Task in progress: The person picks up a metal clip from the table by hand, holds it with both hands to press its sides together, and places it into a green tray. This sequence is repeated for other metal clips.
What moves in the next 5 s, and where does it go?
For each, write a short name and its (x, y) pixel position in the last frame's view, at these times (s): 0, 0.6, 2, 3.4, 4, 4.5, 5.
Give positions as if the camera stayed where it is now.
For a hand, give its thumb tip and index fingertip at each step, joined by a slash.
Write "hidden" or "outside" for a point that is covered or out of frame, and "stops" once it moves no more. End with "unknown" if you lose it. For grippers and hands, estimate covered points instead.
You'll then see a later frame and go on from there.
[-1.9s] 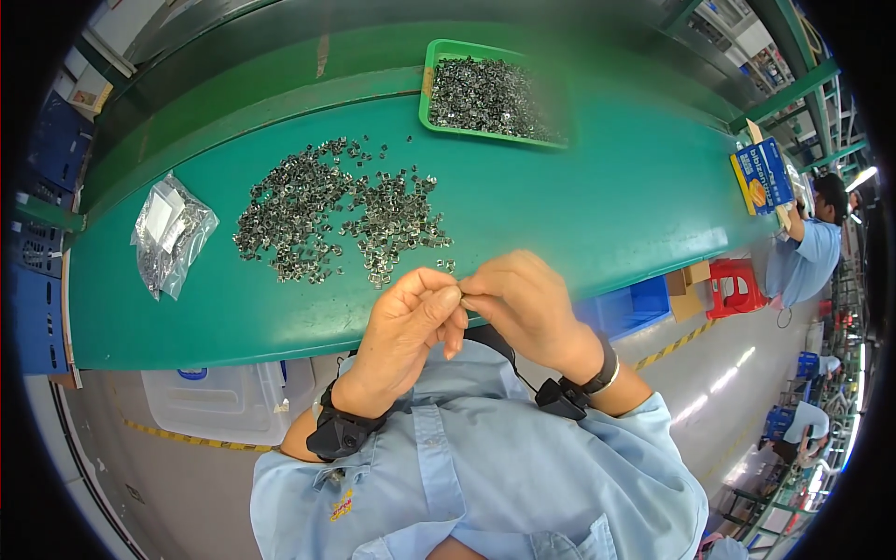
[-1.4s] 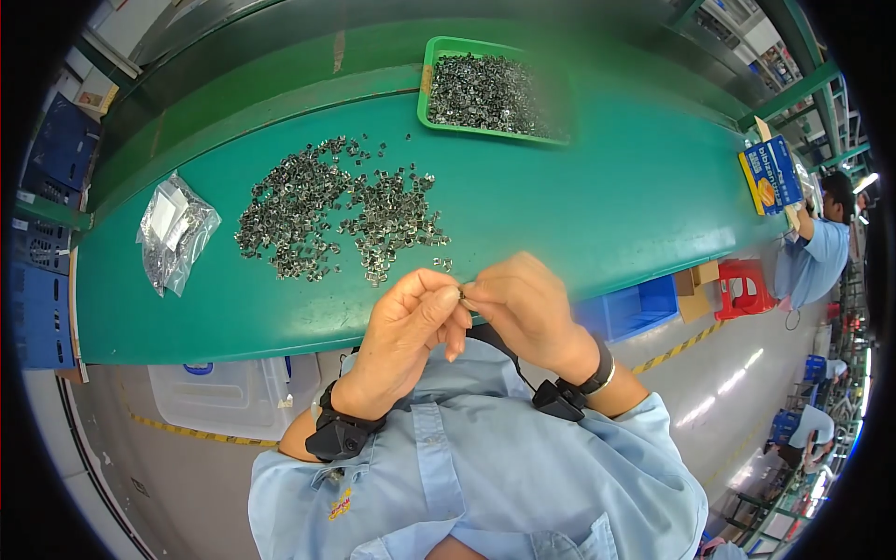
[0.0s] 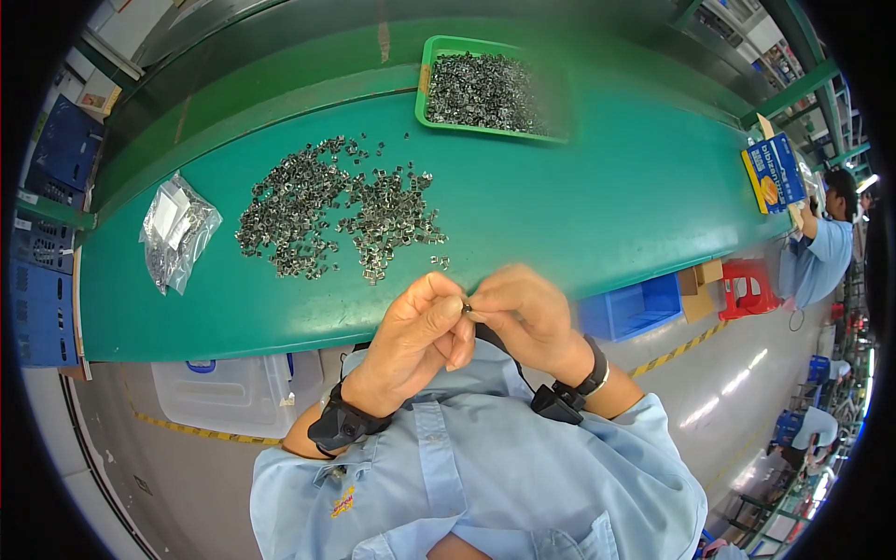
small metal clip: hidden hidden (452, 219) (440, 280) (446, 292) (453, 298) (459, 292)
left hand: (448, 297)/(457, 305) (449, 297)/(457, 300) (434, 286)/(445, 280) (421, 276)/(440, 282) (427, 284)/(438, 290) (434, 289)/(443, 297) (441, 287)/(449, 295)
right hand: (473, 312)/(478, 302) (473, 304)/(476, 297) (464, 229)/(458, 215) (452, 288)/(450, 272) (455, 296)/(456, 285) (458, 306)/(461, 292) (464, 301)/(469, 288)

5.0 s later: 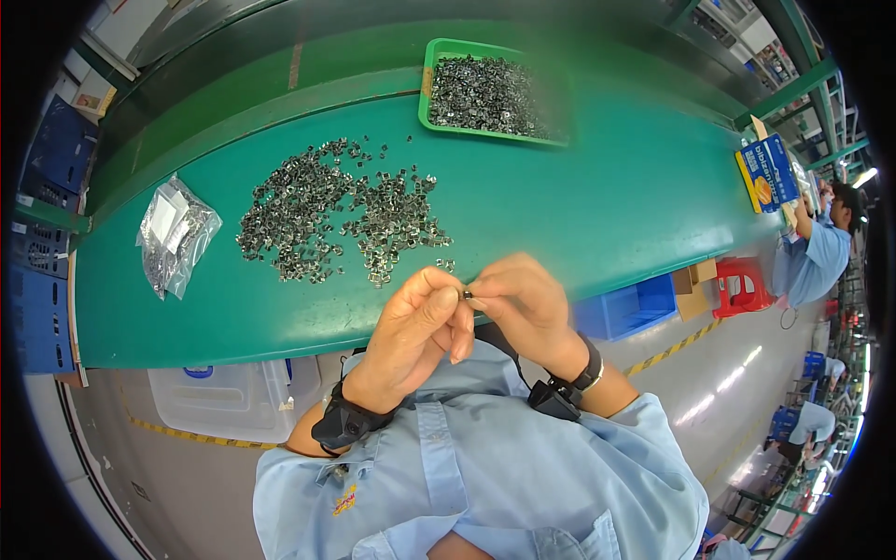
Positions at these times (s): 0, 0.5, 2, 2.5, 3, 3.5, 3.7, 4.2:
small metal clip: (466, 294) (459, 306) (461, 296) (460, 298) (460, 296) (482, 133) hidden hidden
left hand: (449, 289)/(456, 297) (440, 301)/(445, 305) (445, 298)/(452, 297) (438, 290)/(450, 300) (441, 285)/(454, 297) (429, 285)/(445, 289) stops
right hand: (471, 302)/(476, 290) (466, 315)/(468, 305) (467, 303)/(471, 295) (467, 304)/(469, 296) (470, 297)/(473, 291) (498, 139)/(491, 130) (466, 179)/(455, 175) (469, 215)/(460, 206)

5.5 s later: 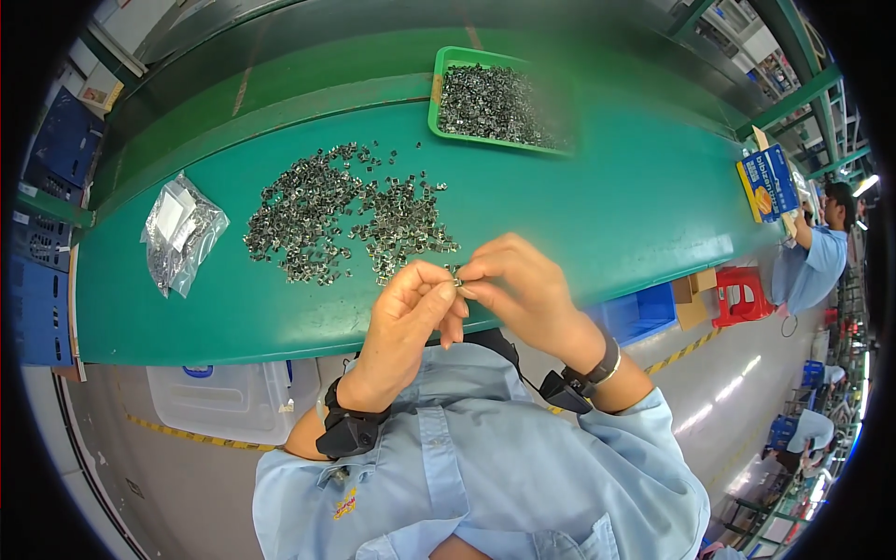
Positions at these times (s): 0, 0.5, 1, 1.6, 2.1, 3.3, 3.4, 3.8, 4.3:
small metal clip: (458, 281) (462, 289) (463, 294) (465, 289) (471, 296) (468, 300) (467, 300) (468, 301) (473, 293)
left hand: (444, 283)/(449, 291) (448, 288)/(454, 296) (449, 285)/(454, 295) (453, 284)/(458, 293) (461, 287)/(462, 297) (450, 291)/(457, 299) (450, 291)/(457, 300) (453, 291)/(457, 303) (453, 286)/(466, 296)
right hand: (467, 290)/(468, 274) (472, 296)/(474, 281) (471, 298)/(474, 286) (476, 296)/(479, 284) (480, 302)/(485, 291) (474, 306)/(480, 296) (474, 307)/(479, 296) (473, 308)/(477, 301) (481, 296)/(485, 288)

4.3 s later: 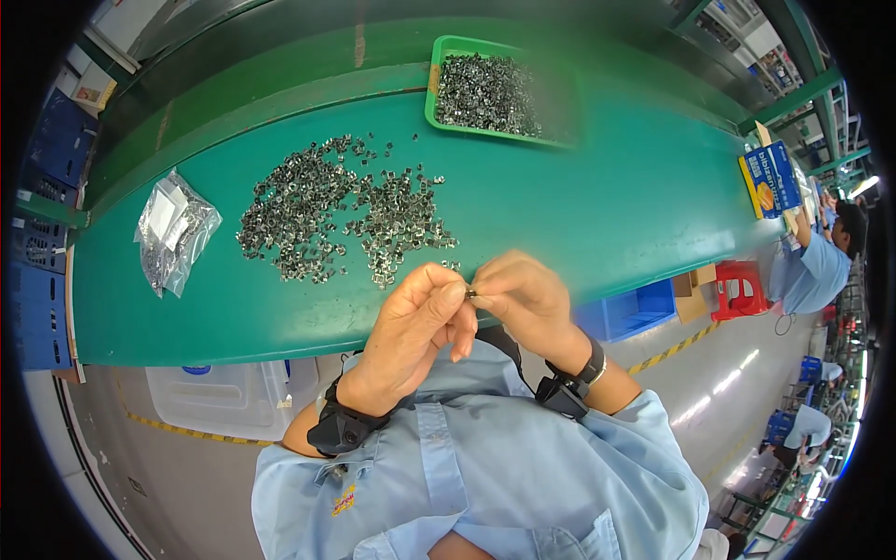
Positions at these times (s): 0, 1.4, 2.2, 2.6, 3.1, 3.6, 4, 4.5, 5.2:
small metal clip: hidden (477, 184) (459, 228) (457, 222) (452, 221) (448, 221) (455, 225) (464, 224) (449, 255)
left hand: (450, 285)/(464, 295) (440, 286)/(452, 289) (451, 238)/(456, 236) (449, 230)/(453, 231) (442, 222)/(456, 225) (440, 230)/(448, 221) (446, 238)/(447, 227) (446, 229)/(449, 212) (435, 253)/(445, 255)
right hand: (479, 295)/(483, 287) (490, 188)/(494, 182) (478, 238)/(476, 228) (476, 232)/(474, 222) (468, 228)/(467, 221) (464, 229)/(467, 215) (470, 232)/(475, 216) (474, 226)/(473, 219) (458, 263)/(461, 247)

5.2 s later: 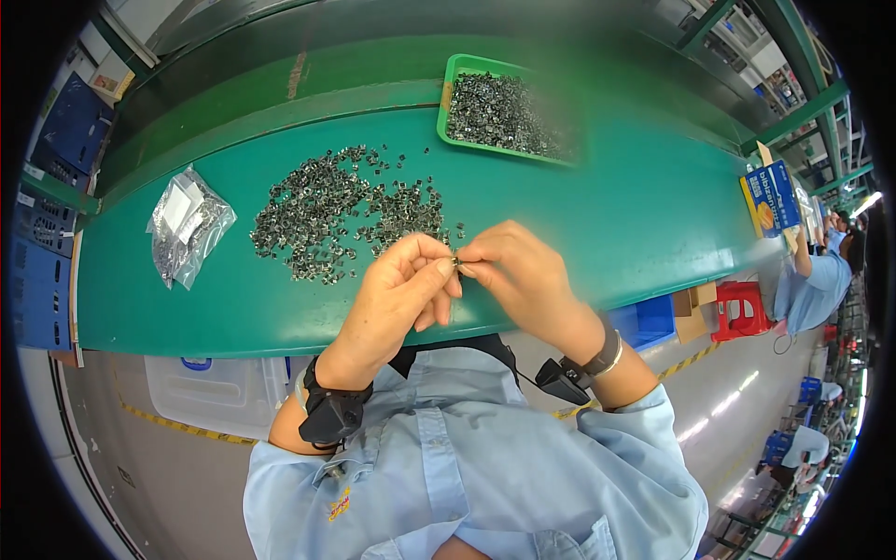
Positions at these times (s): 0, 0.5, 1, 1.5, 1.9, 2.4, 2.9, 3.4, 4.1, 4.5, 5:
small metal clip: (456, 262) (465, 285) (464, 291) (466, 296) (466, 300) (469, 301) (467, 307) (469, 301) (500, 244) hidden hidden
left hand: (443, 259)/(452, 261) (441, 285)/(460, 286) (449, 290)/(460, 296) (453, 291)/(459, 300) (452, 292)/(455, 302) (455, 295)/(461, 303) (449, 300)/(457, 306) (455, 294)/(458, 303) (452, 283)/(464, 287) (444, 289)/(459, 290) (444, 286)/(460, 287)
right hand: (464, 269)/(468, 254) (472, 294)/(478, 281) (470, 297)/(472, 288) (470, 299)/(473, 290) (471, 305)/(473, 291) (475, 308)/(478, 298) (473, 315)/(477, 304) (473, 310)/(479, 301) (511, 232)/(512, 226) (515, 169)/(513, 158) (477, 237)/(475, 225)

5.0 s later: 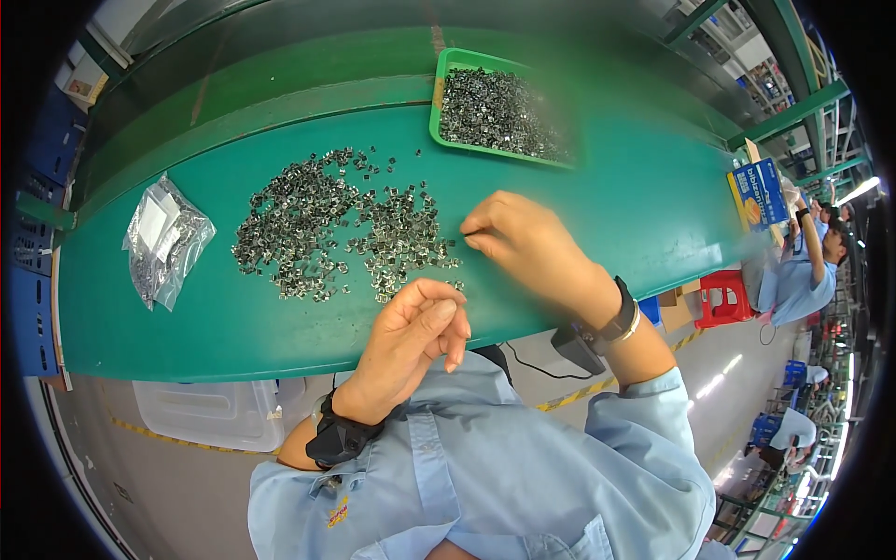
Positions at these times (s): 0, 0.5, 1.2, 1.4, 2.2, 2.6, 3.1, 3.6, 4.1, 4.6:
small metal clip: (463, 232) (430, 267) (464, 307) (460, 309) (466, 318) (467, 310) (467, 328) (472, 326) (493, 266) hidden
left hand: (444, 302)/(460, 301) (450, 294)/(463, 294) (445, 301)/(456, 308) (446, 302)/(460, 309) (450, 312)/(453, 318) (449, 306)/(455, 313) (448, 321)/(454, 328) (451, 316)/(459, 327) (446, 302)/(458, 310) (435, 306)/(448, 312)
right hand: (474, 245)/(472, 233) (476, 308)/(445, 278) (475, 316)/(473, 302) (474, 316)/(474, 302) (470, 325)/(475, 312) (473, 318)/(478, 307) (472, 333)/(479, 327) (477, 330)/(482, 323) (506, 251)/(509, 243) (476, 233)/(473, 219)

